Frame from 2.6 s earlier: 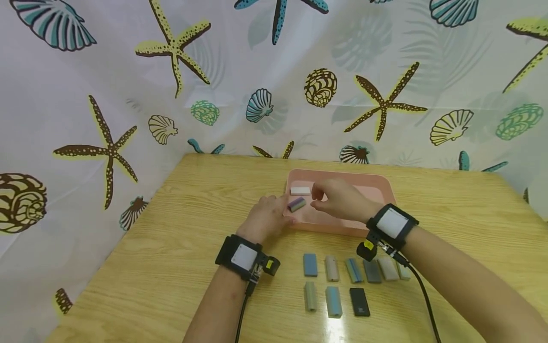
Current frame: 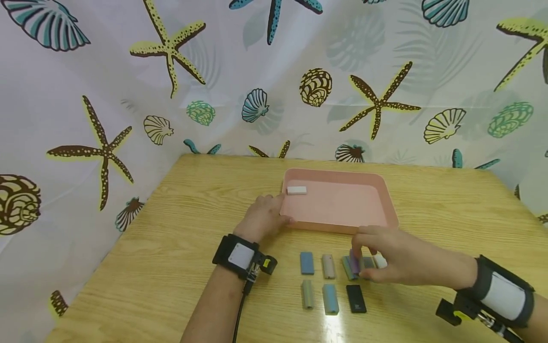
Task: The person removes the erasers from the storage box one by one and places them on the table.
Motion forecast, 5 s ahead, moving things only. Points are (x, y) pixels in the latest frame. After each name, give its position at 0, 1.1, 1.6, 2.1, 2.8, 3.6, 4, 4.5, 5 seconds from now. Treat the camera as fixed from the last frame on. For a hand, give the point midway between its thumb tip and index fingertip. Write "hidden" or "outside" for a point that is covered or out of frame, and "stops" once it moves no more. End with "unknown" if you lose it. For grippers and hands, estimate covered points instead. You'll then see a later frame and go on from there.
purple and green eraser: (355, 263) (373, 301) stops
white eraser: (296, 190) (296, 190) (296, 190) (296, 190) (291, 185) (307, 193) (320, 192) (336, 213) (367, 236)
right hand: (354, 262) (364, 288) (327, 214) (303, 191) (292, 188) (302, 194) (314, 193) (333, 212) (358, 234)

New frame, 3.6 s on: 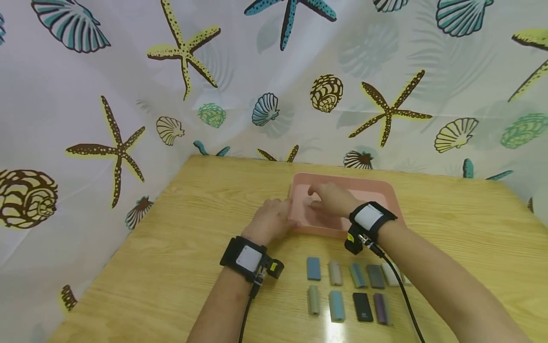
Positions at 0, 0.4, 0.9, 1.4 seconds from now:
white eraser: (315, 197) (329, 197) (345, 219) (376, 243)
right hand: (310, 198) (323, 198) (342, 217) (367, 241)

